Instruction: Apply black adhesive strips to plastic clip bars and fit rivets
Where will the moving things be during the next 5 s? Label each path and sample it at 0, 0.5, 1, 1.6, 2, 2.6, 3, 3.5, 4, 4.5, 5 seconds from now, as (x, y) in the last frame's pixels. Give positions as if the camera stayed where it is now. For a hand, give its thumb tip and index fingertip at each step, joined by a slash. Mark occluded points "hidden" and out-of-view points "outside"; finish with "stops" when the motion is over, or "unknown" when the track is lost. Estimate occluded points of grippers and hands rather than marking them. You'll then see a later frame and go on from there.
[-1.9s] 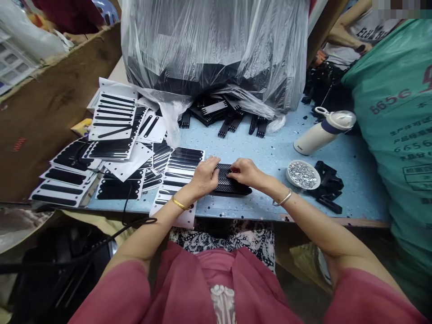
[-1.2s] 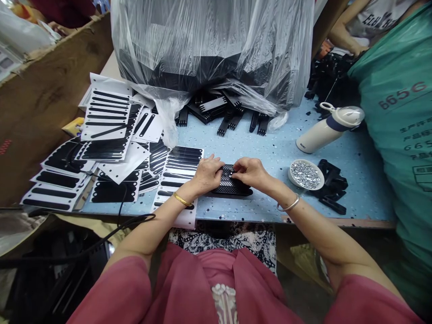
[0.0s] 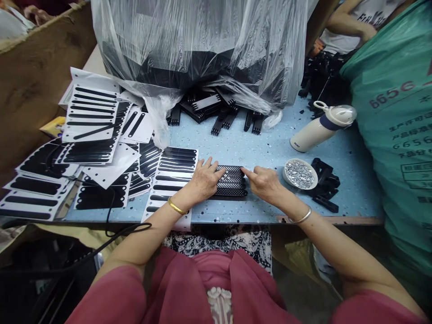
left hand: (213, 177)/(225, 170) (208, 174)/(220, 168) (195, 173)/(209, 166) (196, 176)/(210, 167) (198, 176)/(209, 169) (209, 183)/(221, 176) (207, 183)/(220, 175) (194, 181)/(209, 172) (195, 180)/(209, 172) (194, 182)/(209, 172) (202, 178)/(211, 173)
right hand: (253, 176)/(242, 170) (251, 176)/(242, 171) (250, 177)/(241, 170) (250, 177)/(241, 170) (248, 173)/(240, 170) (244, 179)/(232, 173) (254, 183)/(243, 173) (251, 184)/(241, 175) stops

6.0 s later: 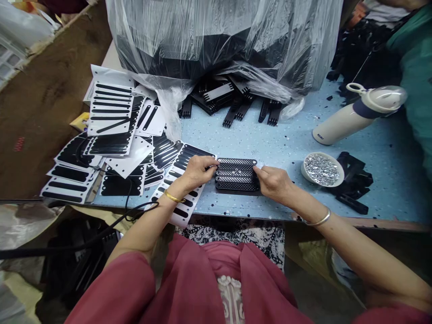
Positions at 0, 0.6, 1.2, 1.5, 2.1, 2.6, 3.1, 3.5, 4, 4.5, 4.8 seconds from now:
left hand: (214, 167)/(221, 165) (207, 174)/(219, 168) (220, 179)/(229, 170) (224, 184)/(233, 173) (223, 183)/(233, 173) (223, 182)/(234, 173) (220, 181)/(232, 172) (204, 182)/(218, 172) stops
right hand: (261, 177)/(252, 169) (260, 176)/(251, 169) (250, 176)/(243, 170) (249, 179)/(240, 172) (261, 181)/(253, 174) (261, 182)/(251, 175) stops

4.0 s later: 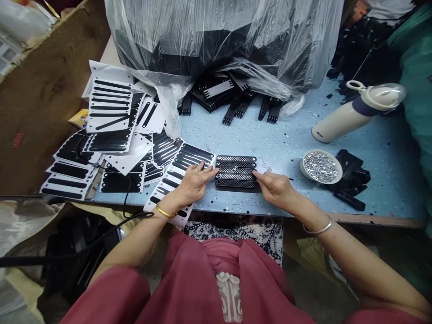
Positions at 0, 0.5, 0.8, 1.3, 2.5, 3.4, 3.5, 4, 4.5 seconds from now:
left hand: (204, 179)/(219, 170) (206, 179)/(219, 169) (205, 178)/(219, 169) (215, 174)/(221, 171) (214, 170)/(218, 169) (207, 179)/(219, 170) (209, 178)/(219, 170) (234, 171)/(228, 172) (229, 176)/(224, 179)
right hand: (259, 180)/(252, 173) (258, 178)/(252, 176) (258, 178)/(251, 174) (257, 178)/(250, 174) (257, 178)/(250, 174) (257, 178)/(250, 174) (258, 176)/(251, 174) (242, 168)/(237, 167) (242, 176)/(238, 177)

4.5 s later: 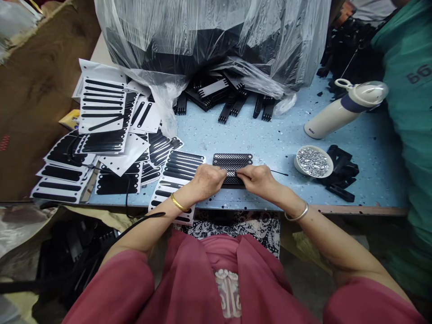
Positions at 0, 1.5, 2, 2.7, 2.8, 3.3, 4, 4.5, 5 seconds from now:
left hand: (227, 173)/(222, 177) (219, 180)/(227, 174) (219, 180)/(227, 174) (217, 179)/(224, 175) (213, 179)/(220, 175) (205, 182)/(217, 174) (211, 179)/(217, 176) (214, 174)/(217, 176) (208, 178)/(215, 179)
right hand: (239, 174)/(235, 174) (263, 185)/(251, 175) (263, 186)/(251, 176) (264, 186)/(250, 177) (264, 187)/(250, 177) (261, 185)/(250, 179) (256, 183)/(251, 183) stops

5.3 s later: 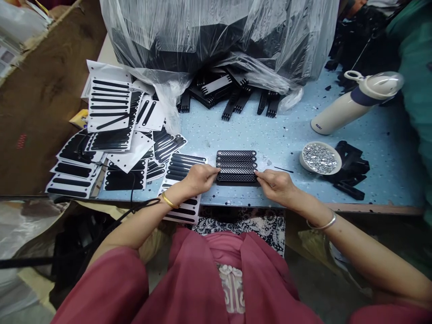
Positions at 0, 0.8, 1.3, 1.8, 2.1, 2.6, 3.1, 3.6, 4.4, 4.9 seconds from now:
white sheet of black adhesive strips: (182, 186) (182, 186) (182, 186) (182, 186) (182, 186) (182, 186) (182, 186) (182, 184) (208, 232) (215, 235)
left hand: (214, 174)/(221, 173) (220, 167)/(213, 176) (221, 165)/(215, 174) (225, 182)/(214, 183) (227, 178)/(216, 181) (228, 193)/(222, 199) (226, 188)/(224, 193) (201, 197)/(195, 177) (205, 250)/(215, 238) (242, 272)/(229, 258)
right hand: (259, 179)/(252, 177) (258, 176)/(253, 177) (258, 176)/(254, 176) (276, 169)/(272, 169) (318, 163)/(325, 164) (332, 157)/(328, 160) (242, 175)/(240, 178) (236, 177)/(233, 181) (236, 175)/(234, 176) (234, 178)/(234, 180)

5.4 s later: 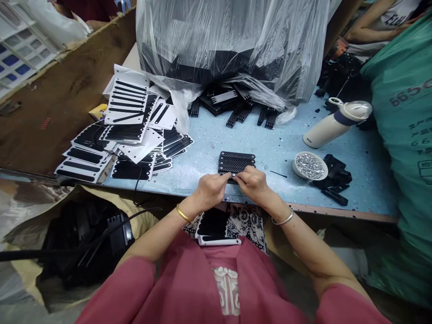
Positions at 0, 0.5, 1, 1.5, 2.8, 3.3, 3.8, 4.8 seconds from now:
left hand: (223, 182)/(230, 175) (225, 183)/(233, 175) (224, 182)/(233, 175) (218, 183)/(228, 176) (207, 178)/(222, 176) (220, 174)/(224, 174) (222, 172)/(225, 173) (210, 183)/(222, 175)
right hand: (236, 176)/(237, 182) (254, 186)/(244, 176) (265, 187)/(254, 178) (263, 191)/(253, 181) (259, 187)/(253, 181) stops

